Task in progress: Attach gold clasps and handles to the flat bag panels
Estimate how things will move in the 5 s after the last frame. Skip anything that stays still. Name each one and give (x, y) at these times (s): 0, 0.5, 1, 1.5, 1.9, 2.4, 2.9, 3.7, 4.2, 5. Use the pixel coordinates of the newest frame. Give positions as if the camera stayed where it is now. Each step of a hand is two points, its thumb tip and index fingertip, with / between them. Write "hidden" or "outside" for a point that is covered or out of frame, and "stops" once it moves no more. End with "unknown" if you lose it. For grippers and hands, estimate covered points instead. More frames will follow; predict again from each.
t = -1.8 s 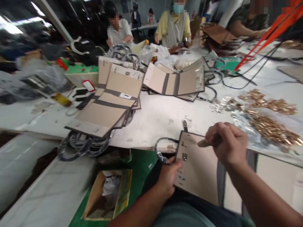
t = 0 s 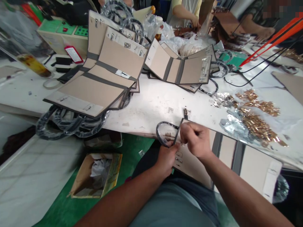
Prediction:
beige and black bag panel with handles: (226, 158) (230, 168) (228, 165) (227, 164) (223, 161) (221, 157) (222, 162) stops
wooden-handled hand tool: (185, 140) (203, 138) (214, 146) (221, 152) (219, 155) (216, 152) hidden hidden hidden hidden
small silver backing plate: hidden hidden hidden hidden hidden hidden hidden (236, 124) (189, 126) (189, 124)
left hand: (183, 145)/(183, 146) (183, 146)/(182, 146) (170, 144)/(163, 137) (186, 136)/(189, 124) (182, 135)/(187, 125) (183, 133)/(188, 125) (183, 135)/(190, 124) (184, 138)/(189, 124) (185, 140)/(188, 126) (187, 125)/(186, 121)
right hand: (194, 123)/(197, 143) (214, 122)/(213, 139) (193, 128)/(191, 129) (196, 129)/(193, 130) (194, 133)/(190, 133) (192, 134)/(189, 133) (228, 127)/(225, 126) (238, 125)/(235, 127) (193, 129)/(190, 130) (194, 129)/(191, 130)

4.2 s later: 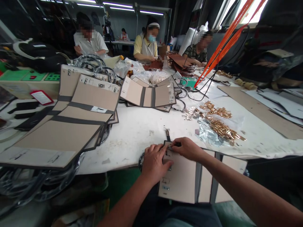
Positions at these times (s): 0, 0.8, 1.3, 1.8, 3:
wooden-handled hand tool: hidden hidden (192, 152) (183, 145) (173, 144)
left hand: (171, 161)/(169, 146) (169, 145)/(167, 141) stops
right hand: (173, 148)/(172, 149) (175, 147)/(173, 149) (182, 133)/(185, 140) (194, 128)/(192, 138) (162, 126)/(170, 139)

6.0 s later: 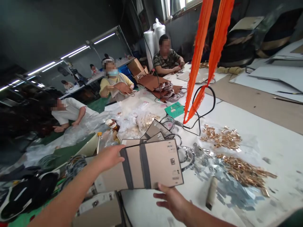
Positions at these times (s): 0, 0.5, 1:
beige and black bag panel with handles: (135, 166) (147, 159) (148, 155)
left hand: (123, 158)/(126, 148) (154, 145)/(152, 135) (156, 147)/(156, 144)
right hand: (161, 183)/(159, 182) (164, 166)/(166, 172) (165, 170)/(162, 177)

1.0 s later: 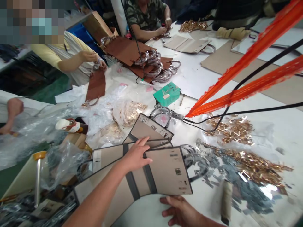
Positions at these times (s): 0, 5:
right hand: (168, 197)/(163, 198) outside

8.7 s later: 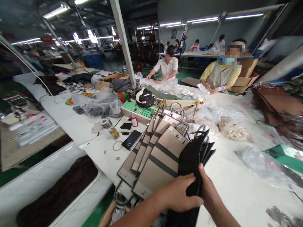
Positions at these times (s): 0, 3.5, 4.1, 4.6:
bunch of beige and black bag panels: (196, 180) (197, 175) (197, 174) (200, 174)
beige and black bag panel with handles: hidden (165, 147) (166, 146) (190, 168)
left hand: (207, 210)/(203, 181) (169, 159)/(163, 150) (159, 151)/(155, 144) unknown
right hand: (197, 164)/(188, 165) (200, 165)/(200, 163) (200, 165)/(201, 164) (199, 161)/(200, 161)

